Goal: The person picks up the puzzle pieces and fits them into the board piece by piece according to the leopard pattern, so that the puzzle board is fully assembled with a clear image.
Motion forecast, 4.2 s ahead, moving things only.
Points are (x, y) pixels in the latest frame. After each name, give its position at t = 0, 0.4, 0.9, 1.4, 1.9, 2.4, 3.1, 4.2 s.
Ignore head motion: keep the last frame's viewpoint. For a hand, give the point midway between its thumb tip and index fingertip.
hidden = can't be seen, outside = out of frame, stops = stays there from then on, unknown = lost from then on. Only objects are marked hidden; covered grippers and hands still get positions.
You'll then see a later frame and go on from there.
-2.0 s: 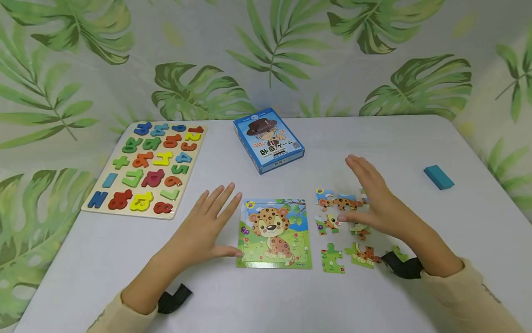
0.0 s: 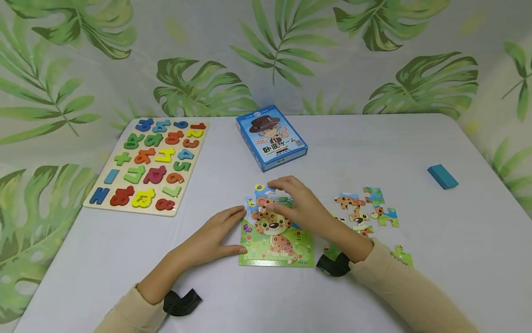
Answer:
puzzle piece with yellow logo and leopard ear: (266, 195) (260, 207) stops
puzzle piece with spotted leopard forehead: (350, 201) (350, 201) (350, 201) (350, 201) (350, 201) (350, 201) (349, 200) (303, 200)
right hand: (272, 195) (268, 209) (267, 210) (266, 208) (293, 191) (348, 186) (347, 198) (302, 200)

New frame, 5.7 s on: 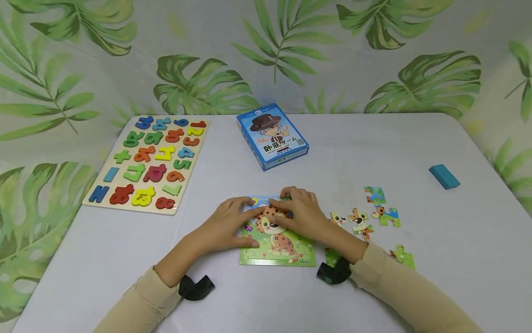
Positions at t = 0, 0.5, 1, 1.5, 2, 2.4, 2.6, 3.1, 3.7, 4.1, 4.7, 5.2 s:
puzzle piece with blue sky and leaves: (376, 195) (376, 195) (376, 195) (376, 195) (375, 194) (378, 191) (379, 183) (328, 196) (298, 211) (295, 207) stops
right hand: (273, 209) (296, 198) (371, 179) (385, 186) (381, 193) (384, 190) (385, 183) (337, 197) (301, 209) (299, 211) (314, 206) (338, 212)

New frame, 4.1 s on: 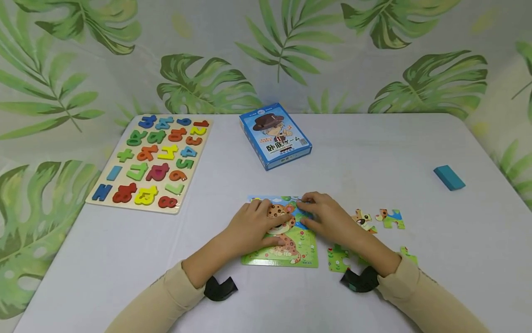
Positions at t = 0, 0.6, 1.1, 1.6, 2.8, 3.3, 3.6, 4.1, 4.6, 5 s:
puzzle piece with purple flower and leopard cheek: (335, 222) (335, 222) (335, 222) (335, 221) (277, 221) (264, 225) stops
left hand: (293, 228) (282, 218) (254, 221) (253, 232) (252, 233) (256, 236) (256, 240) (256, 242) unknown
right hand: (301, 211) (317, 206) (341, 213) (341, 219) (286, 224) (266, 227) (266, 226) (270, 227) (333, 209) (367, 213)

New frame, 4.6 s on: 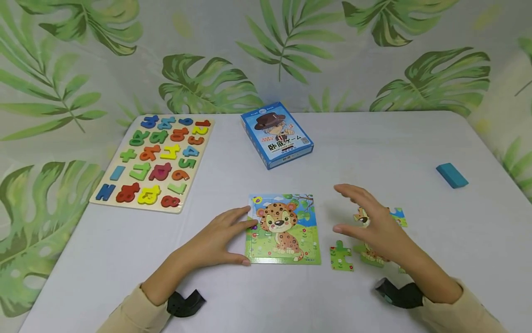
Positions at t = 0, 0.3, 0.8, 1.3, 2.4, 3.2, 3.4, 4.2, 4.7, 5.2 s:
puzzle piece with leopard nose: (362, 216) (362, 216) (362, 216) (366, 220) (284, 225) stops
right hand: (335, 207) (369, 212) (372, 218) (370, 222) (295, 224) (286, 224) (284, 225) (363, 204) (393, 208) (397, 213)

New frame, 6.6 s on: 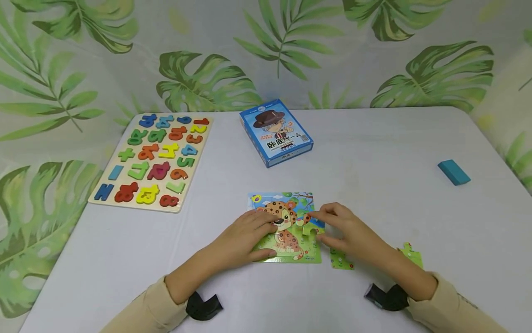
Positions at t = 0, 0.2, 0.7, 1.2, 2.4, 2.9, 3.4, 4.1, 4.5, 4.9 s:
green corner puzzle piece with red flowers: (341, 260) (341, 260) (341, 260) (341, 260) (341, 260) (340, 255) (339, 254) (279, 246) (263, 245) (261, 244)
left hand: (280, 239) (282, 239) (289, 239) (289, 240) (252, 234) (254, 237) (254, 238) (254, 239) (256, 242) (259, 254)
right hand: (316, 226) (307, 227) (302, 225) (303, 229) (345, 245) (342, 252) (342, 251) (282, 243) (267, 241) (264, 240)

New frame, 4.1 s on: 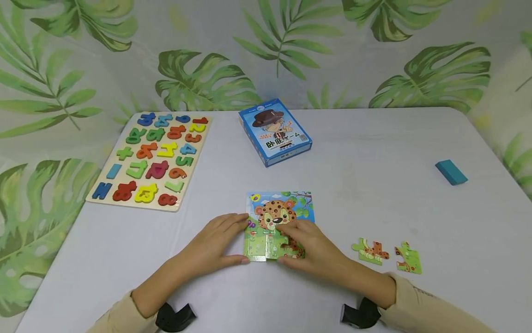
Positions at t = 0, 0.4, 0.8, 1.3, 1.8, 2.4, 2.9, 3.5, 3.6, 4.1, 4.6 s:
green corner puzzle piece with red flowers: (278, 245) (262, 244) stops
puzzle piece with leopard paws on grass: (372, 251) (372, 251) (372, 251) (372, 251) (372, 251) (372, 251) (371, 249) (363, 245) (359, 243) (302, 243) (281, 244)
left hand: (253, 239) (254, 241) (258, 253) (257, 252) unknown
right hand: (280, 243) (265, 240) (262, 240) (276, 237) (339, 229) (371, 239) (371, 247) (363, 246) (358, 245) (303, 244) (282, 244)

